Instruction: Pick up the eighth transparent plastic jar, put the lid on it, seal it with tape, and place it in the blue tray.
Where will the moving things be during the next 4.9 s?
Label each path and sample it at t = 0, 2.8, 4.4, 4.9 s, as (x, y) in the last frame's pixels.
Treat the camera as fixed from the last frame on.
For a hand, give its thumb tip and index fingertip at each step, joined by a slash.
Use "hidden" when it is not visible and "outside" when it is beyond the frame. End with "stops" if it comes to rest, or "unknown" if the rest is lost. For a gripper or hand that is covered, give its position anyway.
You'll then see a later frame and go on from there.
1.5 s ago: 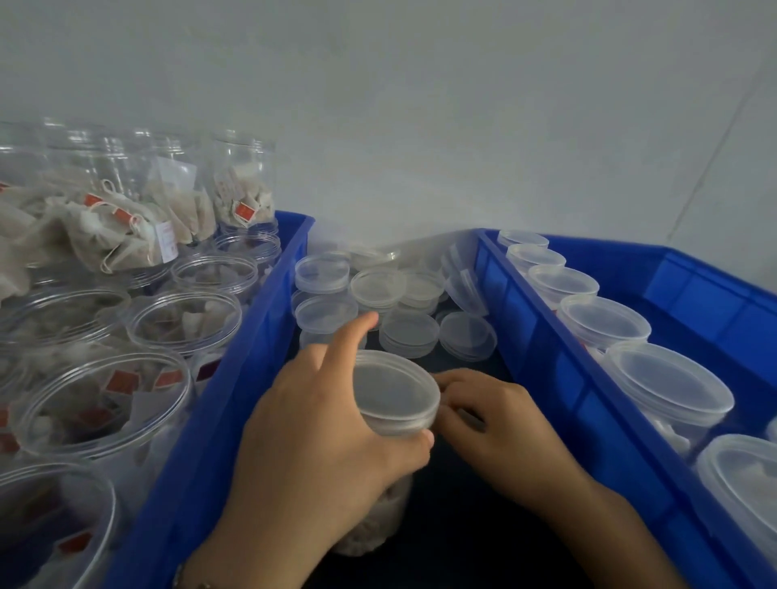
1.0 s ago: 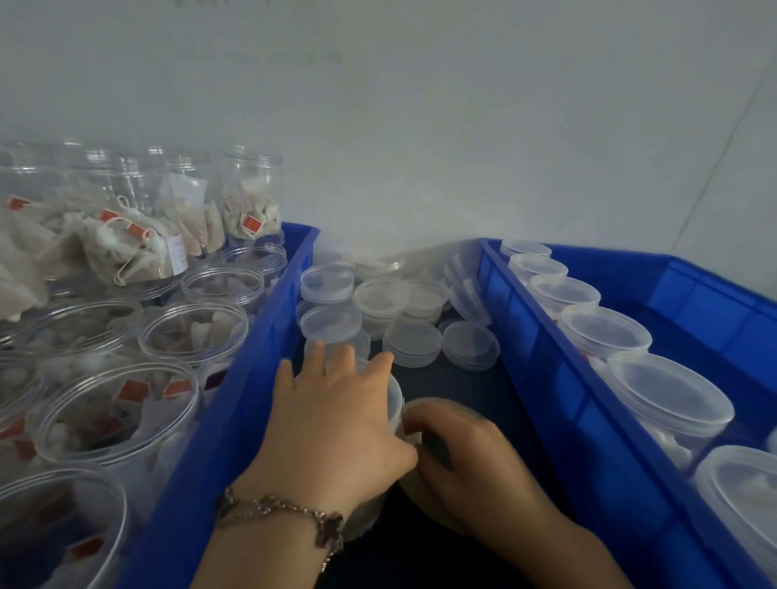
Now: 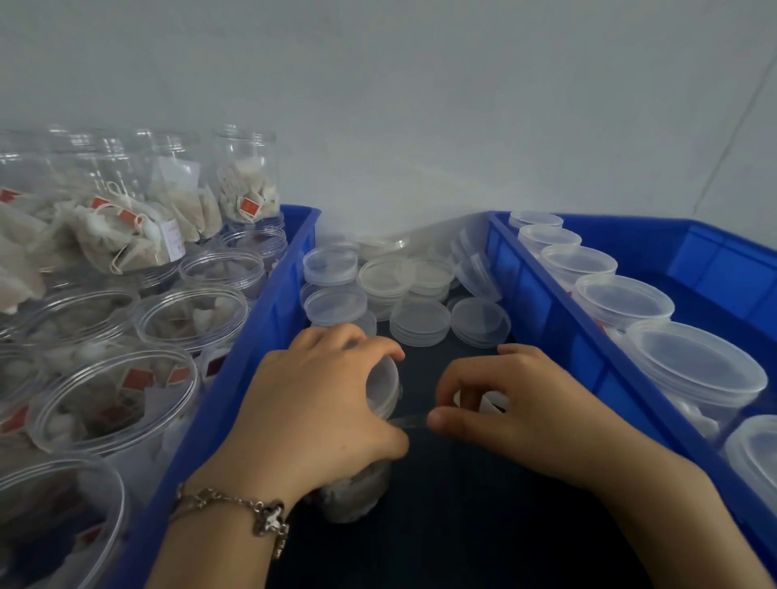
lidded clear jar of tea bags: (358, 427) (357, 443) hidden (378, 416)
roll of clear tape: (488, 403) (450, 396) stops
left hand: (416, 431)/(425, 332) (399, 357)/(380, 299) unknown
right hand: (423, 420)/(434, 418) (430, 375)/(413, 363) unknown

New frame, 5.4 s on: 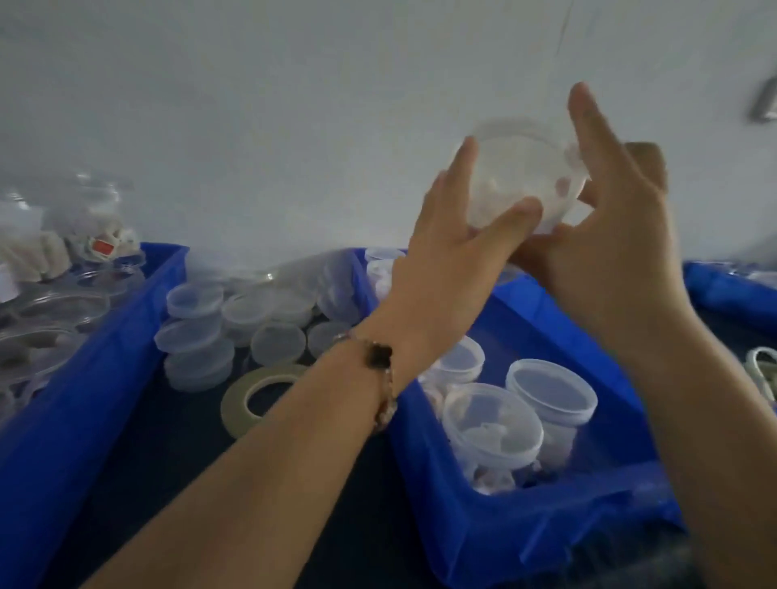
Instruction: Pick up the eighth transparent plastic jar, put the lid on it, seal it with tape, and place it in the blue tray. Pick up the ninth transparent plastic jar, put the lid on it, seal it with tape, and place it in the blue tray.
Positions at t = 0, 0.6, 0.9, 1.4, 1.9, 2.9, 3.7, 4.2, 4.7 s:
lidded clear jar of tea bags: (520, 194) (523, 294) (501, 345) (495, 357) hidden hidden hidden (457, 340) (457, 340)
clear jar of red-tagged tea bags: outside outside outside outside outside outside (76, 196) (252, 399) (239, 419)
left hand: (537, 196)/(470, 151) (526, 255)/(498, 234) (513, 326)/(489, 319) (505, 353)/(487, 334) (358, 262)/(326, 227) outside (54, 197)/outside (257, 404)/(187, 387) (263, 433)/(177, 414)
right hand: (477, 226)/(575, 86) (505, 276)/(530, 236) (489, 334)/(493, 333) (491, 344)/(502, 335) (422, 278)/(415, 270) outside/(14, 239) (55, 195)/(74, 203) unknown

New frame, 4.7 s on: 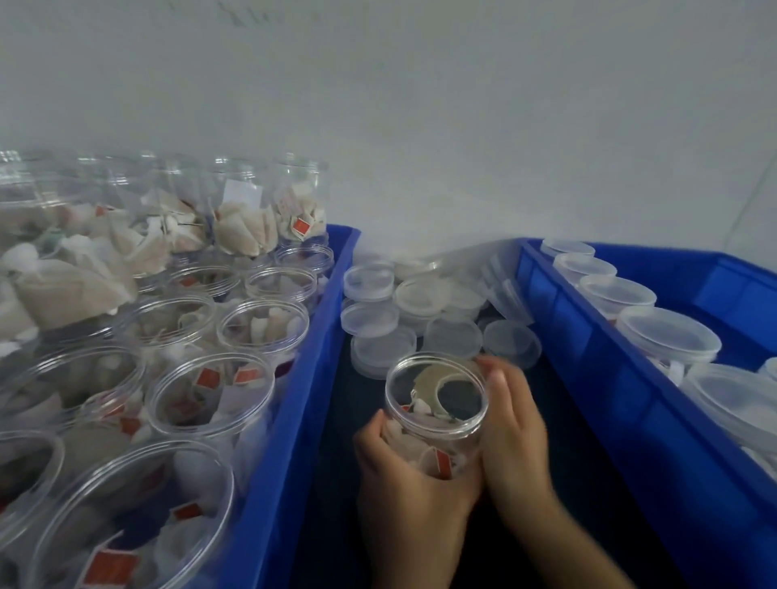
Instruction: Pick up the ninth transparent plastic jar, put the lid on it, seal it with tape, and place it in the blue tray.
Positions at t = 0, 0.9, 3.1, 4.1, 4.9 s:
roll of clear tape: (459, 393) (459, 393) hidden (503, 411) (642, 512)
clear jar of red-tagged tea bags: (435, 423) (431, 422) (422, 422) (413, 413) (417, 423)
translucent round lid: (453, 336) (452, 351) (419, 387) (414, 382) (416, 376)
left hand: (495, 455)/(396, 411) (486, 455)/(400, 396) (464, 470)/(417, 395) (463, 452)/(402, 401) (549, 477)/(518, 424)
right hand: (483, 363)/(465, 355) (460, 307)/(454, 302) (375, 408)/(366, 360) (471, 424)/(480, 422) (709, 452)/(604, 459)

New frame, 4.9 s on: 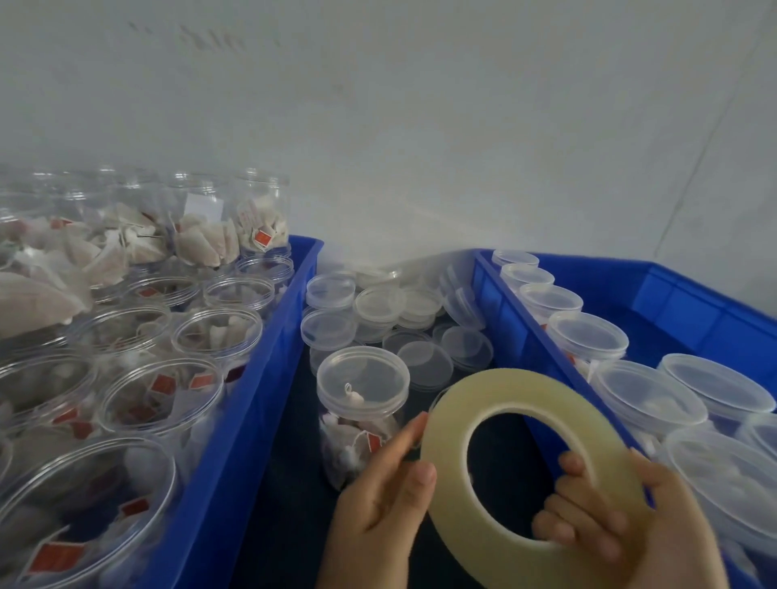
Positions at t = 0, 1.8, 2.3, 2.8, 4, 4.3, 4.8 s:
roll of clear tape: (532, 480) hidden hidden hidden (509, 471) (508, 464) (501, 462)

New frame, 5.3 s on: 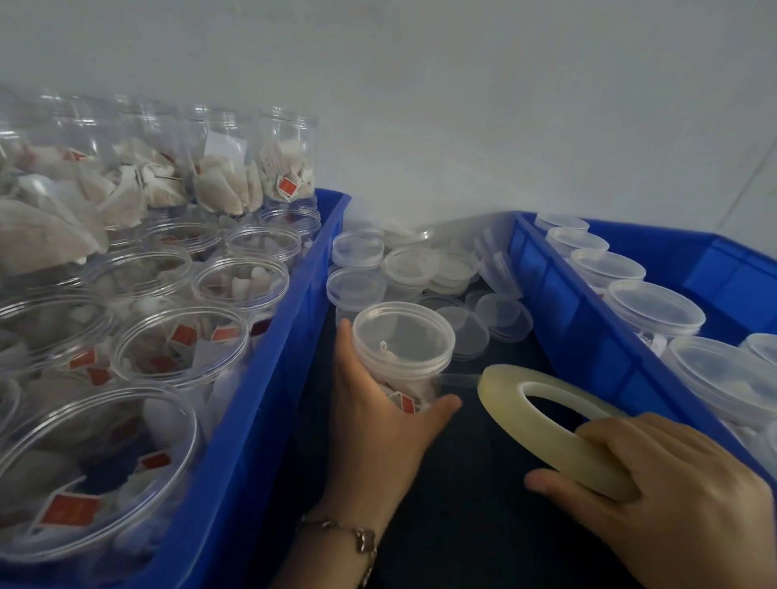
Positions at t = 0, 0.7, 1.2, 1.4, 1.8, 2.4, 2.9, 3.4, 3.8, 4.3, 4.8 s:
roll of clear tape: (565, 427) (542, 374) (515, 364) (519, 378) (482, 359) (502, 395) (526, 372) (497, 329) (470, 328) (492, 382) (528, 347)
clear jar of red-tagged tea bags: (401, 376) (407, 431) (423, 453) (425, 446) (393, 416) (394, 414) (388, 408) (409, 424) (421, 429) (416, 416) (406, 428)
translucent round lid: (403, 336) (402, 348) (425, 357) (439, 368) (390, 340) (393, 342) (388, 341) (400, 343) (418, 345) (419, 360) (423, 368)
left hand: (465, 410)/(356, 308) (450, 417)/(406, 352) (425, 455)/(441, 376) (445, 442)/(435, 374) (366, 358)/(385, 341) (444, 403)/(369, 329) (440, 390)/(346, 328) (436, 403)/(381, 336) (445, 411)/(415, 338) (456, 369)/(400, 270) (478, 376)/(457, 315)
right hand: (522, 474)/(554, 446) (556, 457)/(563, 424) (512, 365)/(521, 369) (506, 373)/(510, 371) (481, 355)/(500, 378) (476, 409)/(502, 372) (508, 418)/(512, 333) (505, 358)/(494, 303) (476, 362)/(470, 331) (461, 382)/(461, 318) (500, 385)/(455, 305)

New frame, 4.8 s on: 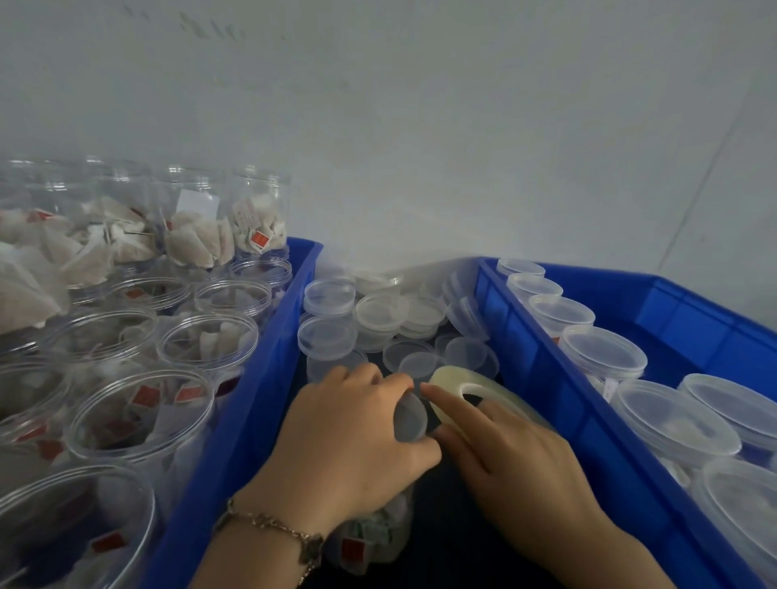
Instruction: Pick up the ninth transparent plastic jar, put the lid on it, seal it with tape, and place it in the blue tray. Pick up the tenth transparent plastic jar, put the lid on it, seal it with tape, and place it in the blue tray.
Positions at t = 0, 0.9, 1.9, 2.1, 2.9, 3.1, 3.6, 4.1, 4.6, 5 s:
roll of clear tape: (486, 401) (424, 367) (464, 419) (472, 430) (472, 430) (472, 430) (472, 430) (472, 430) hidden hidden
clear jar of red-tagged tea bags: (379, 480) (410, 455) (643, 341) (744, 291) (663, 361) (663, 365) hidden hidden hidden hidden
translucent round lid: (395, 415) (427, 433) (684, 295) outside (666, 339) (668, 349) hidden hidden hidden hidden
clear jar with tea bags and white slip: (195, 219) (195, 219) (195, 219) (195, 219) (195, 219) (195, 219) (195, 219) (195, 219) (190, 211) (208, 196)
left hand: (441, 432)/(421, 368) (477, 453)/(455, 382) unknown
right hand: (458, 444)/(417, 362) (415, 379)/(414, 325) unknown

